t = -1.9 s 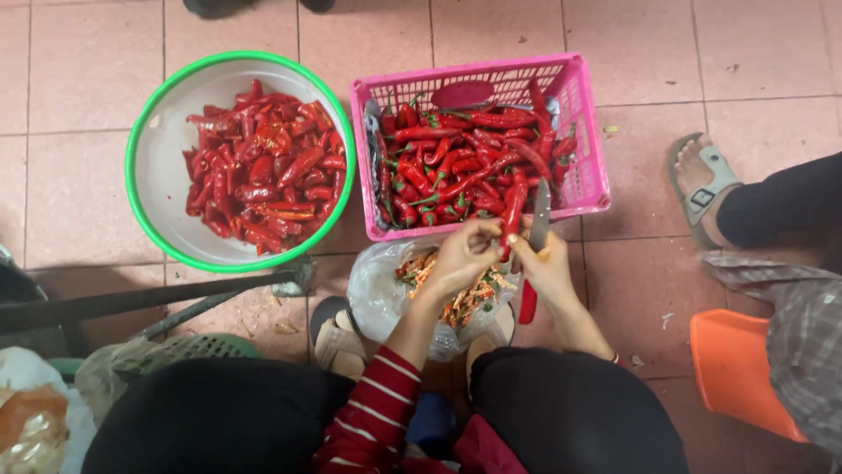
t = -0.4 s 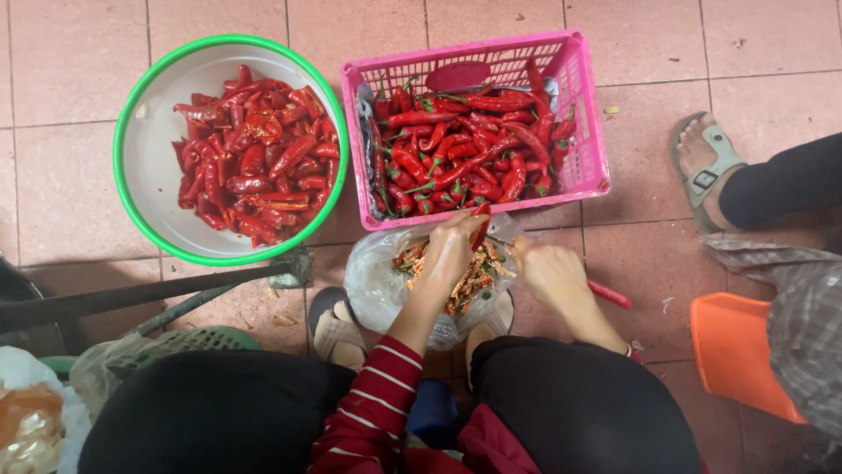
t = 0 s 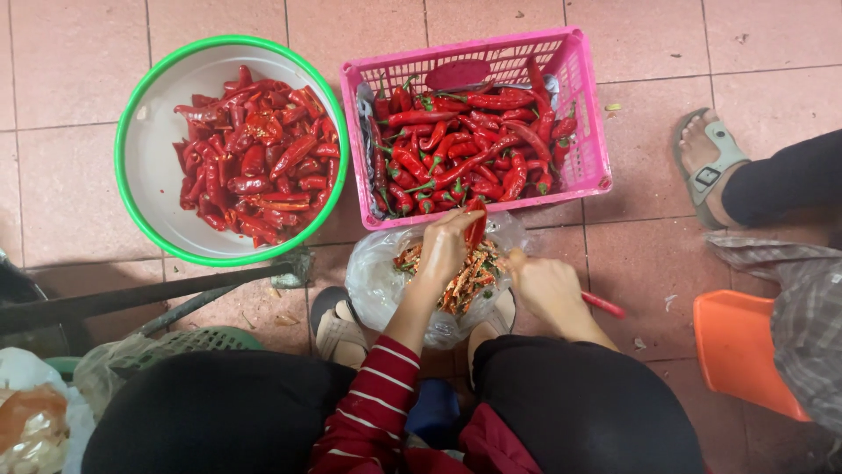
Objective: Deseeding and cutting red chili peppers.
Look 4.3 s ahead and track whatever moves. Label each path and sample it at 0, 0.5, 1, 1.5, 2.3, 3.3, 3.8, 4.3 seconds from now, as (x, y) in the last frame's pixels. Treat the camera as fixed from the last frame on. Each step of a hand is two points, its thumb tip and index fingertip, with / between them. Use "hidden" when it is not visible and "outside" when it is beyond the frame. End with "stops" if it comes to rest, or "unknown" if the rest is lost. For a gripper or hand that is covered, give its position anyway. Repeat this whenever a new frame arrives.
red-handled knife: (555, 279) (531, 287) (517, 263) (536, 243) (537, 255) (544, 250) (547, 245) (519, 268)
red chili pepper: (475, 225) (460, 213) (488, 215) (500, 213) hidden hidden hidden hidden
red chili pepper: hidden hidden hidden hidden (397, 114) (508, 217) (508, 241) (465, 208)
left hand: (456, 233)/(477, 209) (447, 213)/(464, 192) (480, 220)/(478, 205) (481, 219)/(485, 212) (390, 112)/(379, 99) (496, 204)/(463, 180) (509, 257)/(507, 233) (472, 221)/(467, 197)
right hand: (516, 268)/(519, 260) (502, 282)/(498, 271) (500, 241)/(504, 219) (514, 227)/(511, 213) (512, 240)/(514, 216) (513, 241)/(521, 233) (524, 229)/(522, 234) (500, 248)/(496, 247)

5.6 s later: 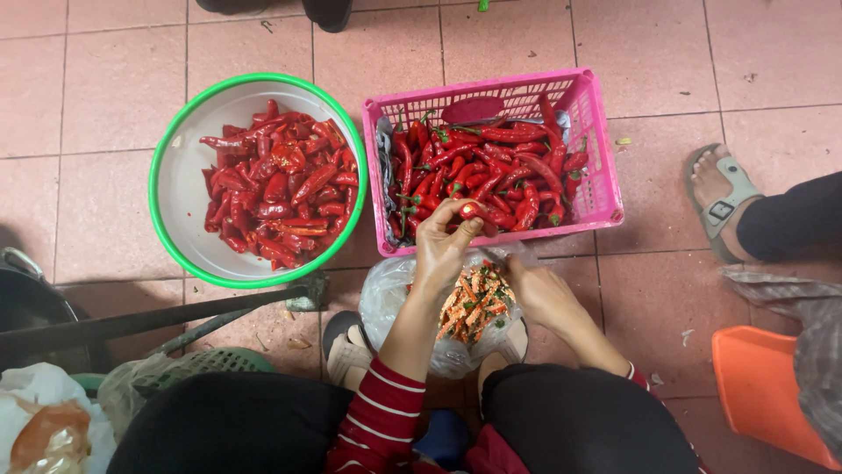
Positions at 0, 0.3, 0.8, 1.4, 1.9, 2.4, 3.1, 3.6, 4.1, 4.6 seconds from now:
red-handled knife: (539, 290) (542, 251) (533, 268) (535, 276) (548, 271) (550, 288) (557, 298) (536, 317) (524, 278) (511, 256)
red chili pepper: (484, 216) (518, 215) (505, 235) (490, 244) (489, 247) (484, 242) (484, 237) (452, 224) (491, 245) (472, 230)
left hand: (481, 220)/(480, 206) (507, 254)/(509, 231) (496, 239)/(490, 235) (477, 247)/(488, 218) (475, 245)/(496, 221) (473, 238)/(483, 210) (475, 236)/(483, 212) (472, 223)/(452, 217) (501, 249)/(500, 241) (450, 213)/(453, 214)
right hand: (513, 272)/(518, 266) (527, 227)/(525, 225) (512, 250)/(518, 220) (515, 250)/(518, 245) (516, 254)/(527, 257) (519, 271)/(530, 265) (518, 280)/(525, 272) (501, 306)/(510, 302) (507, 263)/(506, 229) (486, 234)/(505, 205)

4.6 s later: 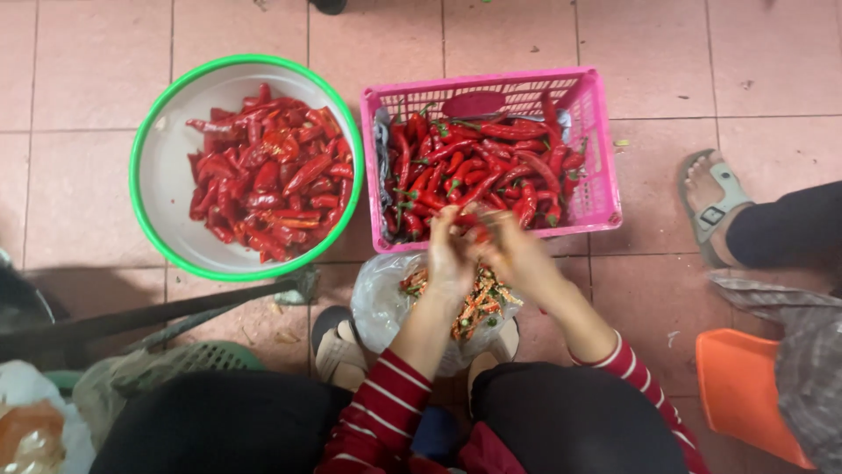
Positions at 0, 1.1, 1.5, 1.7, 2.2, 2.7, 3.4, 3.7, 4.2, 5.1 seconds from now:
red-handled knife: (513, 257) (600, 210) (602, 212) (604, 213) (602, 212) (604, 213) (553, 242) (543, 260) (536, 275) (524, 257)
red chili pepper: hidden hidden hidden hidden hidden (509, 155) (506, 244) (506, 249) (505, 265) (485, 225)
left hand: (452, 211)/(454, 213) (472, 147)/(477, 117) (498, 131)/(475, 98) (439, 160)/(433, 141) (450, 175)/(454, 165) (517, 126)/(515, 130) (515, 222)/(515, 215) (505, 262)/(501, 244) (505, 275)/(493, 265) (492, 234)/(490, 220)
right hand: (489, 234)/(508, 205) (589, 188)/(591, 187) (591, 187)/(592, 185) (593, 188)/(594, 187) (590, 190)/(592, 188) (593, 191)/(595, 187) (535, 217)/(530, 205) (517, 242)/(517, 239) (515, 254)/(513, 256) (508, 246)/(515, 236)

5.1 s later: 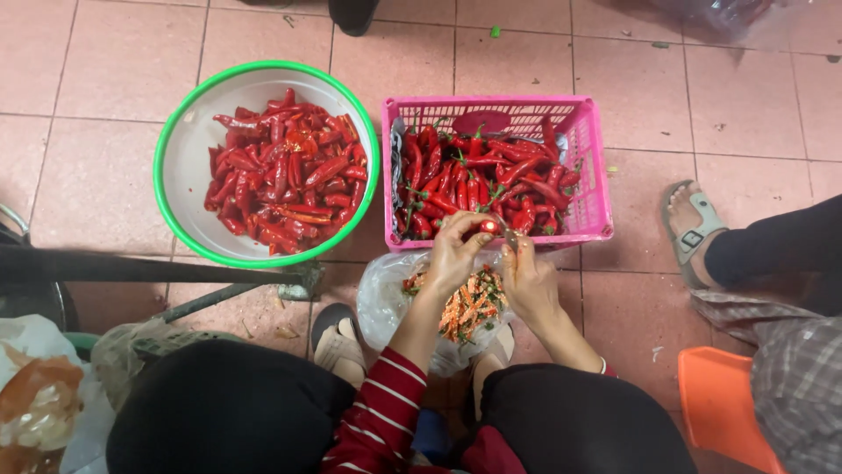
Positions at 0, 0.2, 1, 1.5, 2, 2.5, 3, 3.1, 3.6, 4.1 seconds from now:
red-handled knife: (521, 261) (516, 255) (529, 274) (529, 273) (534, 274) (534, 275) (561, 289) (561, 290) (558, 302) (538, 305)
red chili pepper: (488, 228) (489, 228) (478, 225) (501, 219) (501, 241) (499, 257) (493, 258) (494, 259) (489, 249) (484, 243)
left hand: (493, 235)/(492, 224) (495, 235)/(493, 225) (481, 226)/(482, 216) (495, 227)/(486, 213) (503, 245)/(495, 237) (491, 258)/(499, 231) (479, 256)/(505, 237) (479, 256)/(505, 237) (476, 252)/(497, 230) (473, 244)/(490, 218)
right hand: (507, 249)/(514, 241) (501, 247)/(509, 234) (508, 263)/(515, 243) (520, 242)/(515, 253) (507, 263)/(510, 242) (516, 256)/(511, 249) (518, 268)/(536, 274) (516, 270)/(533, 276) (513, 275)/(530, 278) (505, 286)/(516, 303)

